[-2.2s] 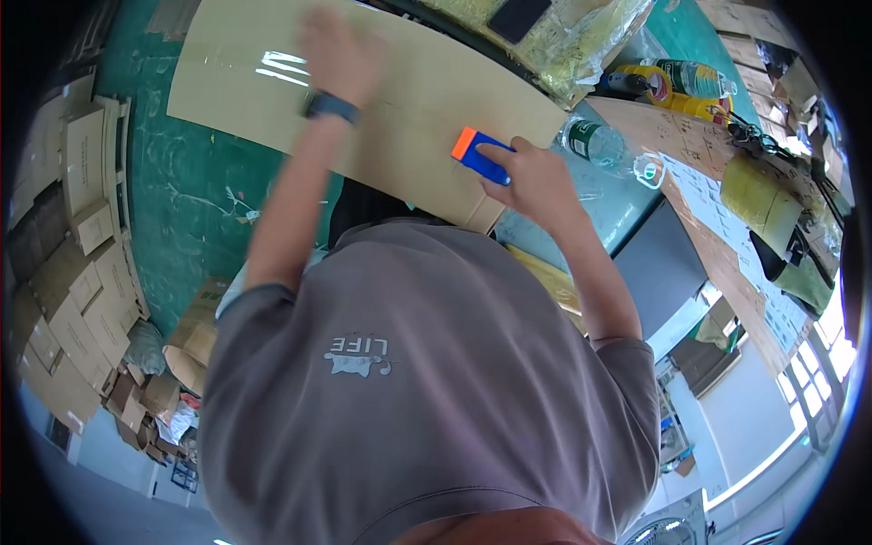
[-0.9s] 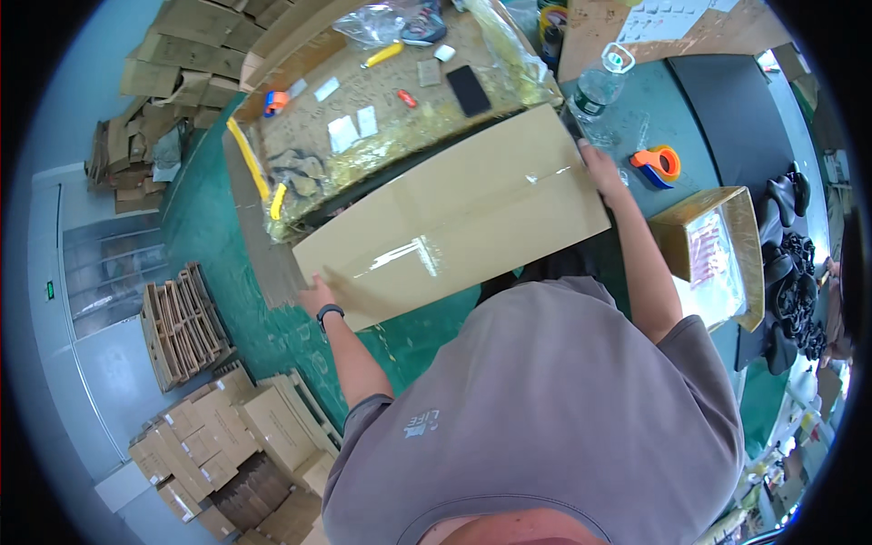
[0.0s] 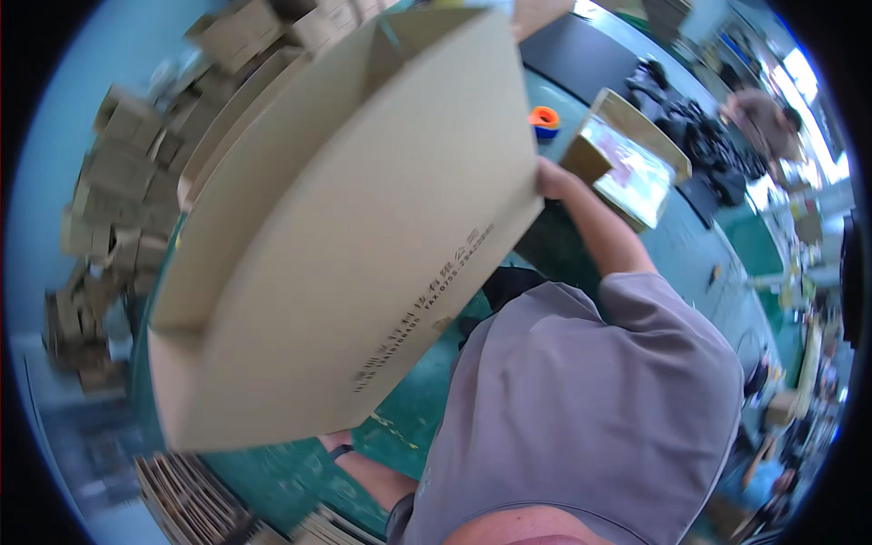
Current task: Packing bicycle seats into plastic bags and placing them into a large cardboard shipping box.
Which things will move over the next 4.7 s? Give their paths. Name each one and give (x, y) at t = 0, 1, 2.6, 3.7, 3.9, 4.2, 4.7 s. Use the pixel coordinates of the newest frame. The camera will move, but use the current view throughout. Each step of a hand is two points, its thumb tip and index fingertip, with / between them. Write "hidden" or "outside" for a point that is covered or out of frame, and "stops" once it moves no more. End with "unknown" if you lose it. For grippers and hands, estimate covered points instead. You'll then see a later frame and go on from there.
large cardboard shipping box: (354, 245) (383, 204) stops
black bicycle seat: hidden (680, 137) (703, 177) (692, 151) (710, 153) (750, 116) (761, 106)
clear plastic bag: hidden (628, 161) (628, 161) (633, 153) (632, 149) stops
left hand: (305, 415)/(318, 395) (615, 219)/(611, 216) (650, 183)/(650, 183) (663, 175)/(661, 182) (642, 160)/(643, 166) (644, 152)/(642, 157) (643, 148)/(645, 156)
right hand: (519, 154)/(508, 164) (674, 244)/(670, 246) (685, 213)/(680, 215) (682, 186)/(671, 183) (692, 188)/(689, 187) (754, 184)/(739, 152) (769, 172)/(767, 140)

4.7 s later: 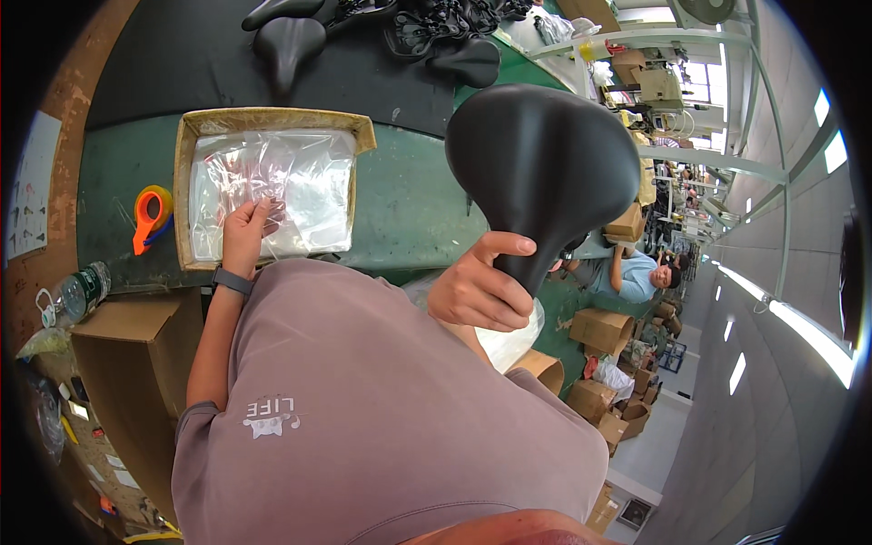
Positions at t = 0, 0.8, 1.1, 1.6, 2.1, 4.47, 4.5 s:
black bicycle seat: (541, 170) (477, 163) (483, 183) (441, 212) (393, 176) (125, 73) (125, 73)
black bicycle seat: (466, 63) (466, 63) (466, 63) (466, 63) (466, 63) (392, 243) (393, 244)
clear plastic bag: (262, 184) (263, 183) (256, 184) (266, 185) (259, 195) (127, 69) (127, 69)
left hand: (264, 200)/(275, 201) (249, 196)/(252, 197) (254, 198)/(255, 198) (267, 196)/(261, 200) (334, 220)/(343, 224) (328, 187)/(324, 188) (325, 188)/(323, 189)
right hand: (531, 281)/(537, 241) (425, 218)/(494, 192) (419, 233)/(480, 198) (405, 245)/(399, 218) (369, 222)/(357, 210) (383, 268)/(388, 259) (385, 267)/(388, 258)

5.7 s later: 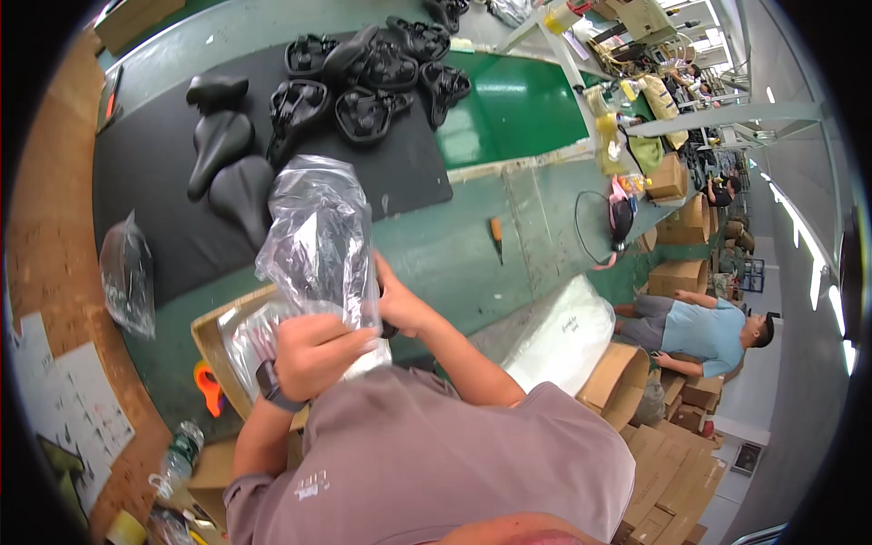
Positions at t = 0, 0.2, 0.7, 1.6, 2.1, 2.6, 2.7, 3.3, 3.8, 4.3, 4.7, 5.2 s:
black bicycle seat: (331, 259) (248, 242) (172, 390) stops
black bicycle seat: (444, 89) (444, 89) (448, 92) (439, 349) (377, 320) (355, 337) (382, 319) (352, 287) (383, 313) (253, 220) (133, 309) (133, 309)
black bicycle seat: (368, 114) (368, 114) (368, 114) (368, 114) (368, 114) (368, 114) (368, 114) (368, 114) (368, 114) (368, 114) (365, 119) (429, 302)
clear plastic bag: (319, 243) (236, 248) (172, 390) stops
clear plastic bag: hidden hidden (311, 322) (297, 340) (295, 342) (289, 372) (298, 368) (294, 369) (295, 380) (237, 224) (133, 307) (133, 307)
left hand: (334, 328)/(338, 322) (155, 282)/(159, 272) (301, 313)/(296, 304) (360, 313)/(355, 315) (335, 321)/(336, 320) (300, 375)/(306, 375) (251, 379)/(257, 379) (335, 346)/(345, 339) (270, 352)/(283, 353) (173, 284)/(171, 272) (301, 314)/(298, 314) (354, 313)/(345, 313)
right hand: (365, 299)/(360, 257) (395, 169)/(397, 163) (434, 119)/(452, 117) (434, 365)/(434, 365) (385, 362)/(397, 337) (371, 376)/(362, 360) (387, 370)/(376, 349) (374, 356)/(362, 332) (401, 378)/(390, 335) (383, 186)/(380, 174) (392, 133)/(397, 96) (426, 336)/(449, 319)

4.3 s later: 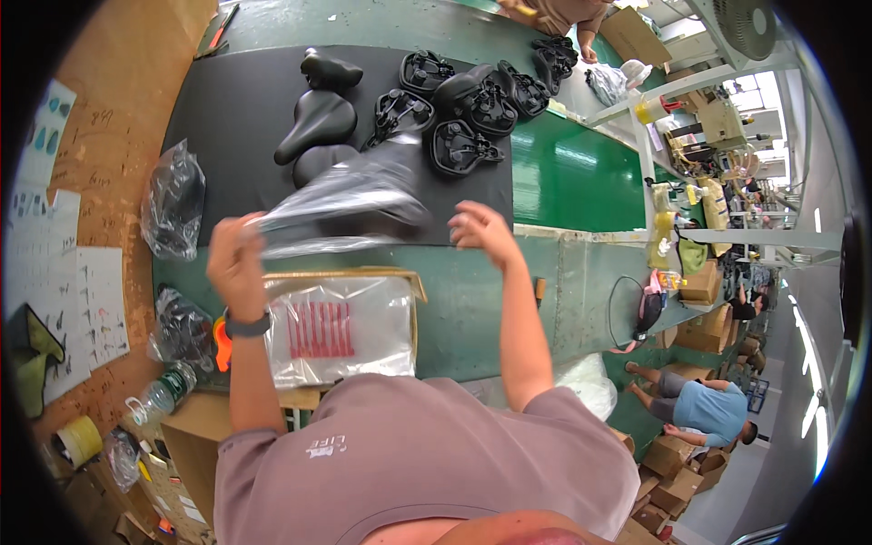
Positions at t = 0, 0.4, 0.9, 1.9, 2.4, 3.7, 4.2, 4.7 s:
black bicycle seat: (365, 207) (170, 231) (170, 231) (170, 231) (170, 231) (170, 231) hidden hidden
black bicycle seat: (462, 147) (462, 149) (463, 335) (358, 348) (399, 340) (338, 208) (222, 200) (222, 200)
black bicycle seat: (320, 163) (320, 163) (320, 163) (320, 163) (320, 163) (320, 163) (327, 187) (486, 333)
clear plastic bag: (347, 204) (170, 228) (170, 228) (170, 228) (170, 228) (170, 228) hidden hidden
clear plastic bag: (334, 330) (334, 330) (328, 317) (335, 329) (307, 337) (335, 198) (222, 198) (222, 198)
left hand: (258, 231)/(261, 219) (354, 306)/(351, 304) (393, 322)/(384, 319) (321, 329)/(323, 327) (252, 340)/(256, 328) (255, 220)/(256, 214) (377, 302)/(372, 302) (391, 311)/(386, 309)
right hand: (468, 219)/(467, 207) (481, 170)/(496, 138) (450, 365)/(474, 357) (375, 414)/(364, 376) (399, 420)/(391, 388) (390, 222)/(388, 209) (352, 222)/(366, 176) (486, 344)/(461, 349)

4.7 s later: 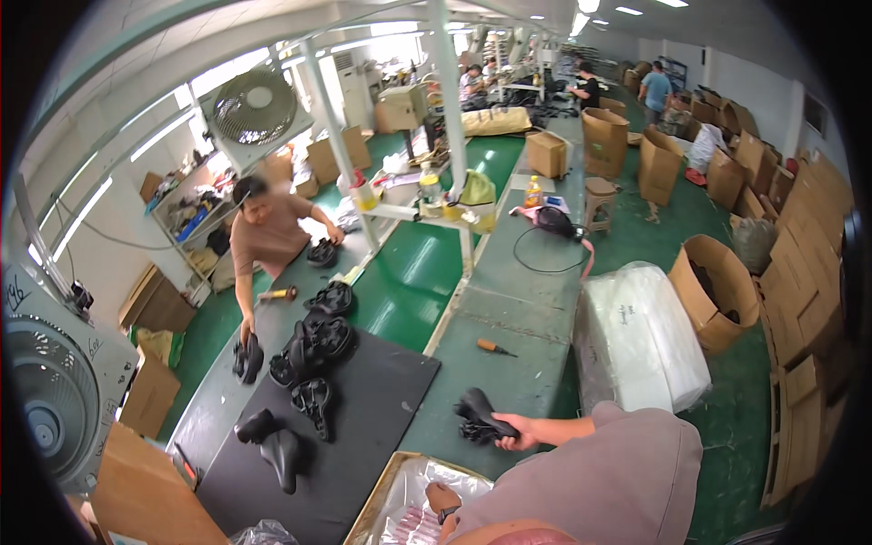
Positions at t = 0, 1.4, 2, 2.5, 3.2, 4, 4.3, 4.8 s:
black bicycle seat: (481, 416) (340, 473) (317, 522) hidden hidden hidden hidden hidden
black bicycle seat: (313, 402) (313, 402) (320, 399) (465, 431) (517, 434) (393, 522) (399, 512) (419, 495)
clear plastic bag: (425, 507) (334, 473) (317, 522) hidden hidden hidden hidden hidden
clear plastic bag: hidden hidden (407, 507) (429, 529) (426, 528) outside stops
left hand: (441, 480)/(440, 483) (365, 504)/(368, 499) (366, 523)/(361, 525) (445, 499)/(447, 500) (439, 490)/(434, 494) (423, 536)/(416, 538) outside (445, 524)/(447, 523)
right hand: (491, 418)/(490, 439) (395, 488)/(371, 465) (319, 418)/(309, 398) (481, 409)/(477, 428) (537, 436)/(532, 443) (423, 539)/(414, 541) (430, 533)/(414, 528) (457, 525)/(435, 514)

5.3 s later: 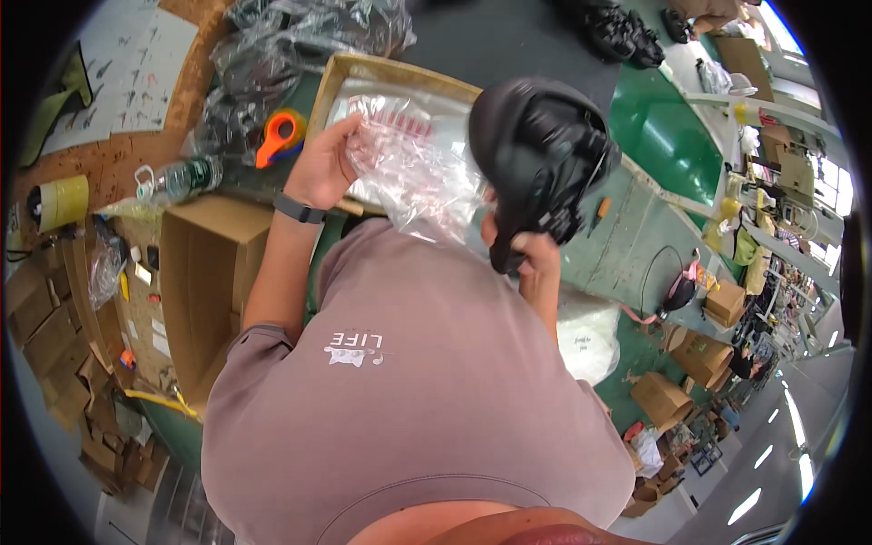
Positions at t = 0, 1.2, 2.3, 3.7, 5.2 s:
black bicycle seat: (542, 161) (322, 2) (322, 2) hidden hidden
black bicycle seat: outside outside outside outside (467, 58)
black bicycle seat: outside outside outside outside (616, 27)
black bicycle seat: hidden (591, 5) (525, 196) stops
clear plastic bag: (413, 174) (330, 11) stops
left hand: (358, 115)/(370, 119) outside outside outside (480, 59)/(471, 22)
right hand: (511, 242)/(500, 194) (589, 40)/(616, 34) (574, 62)/(581, 47) outside (556, 177)/(593, 149)

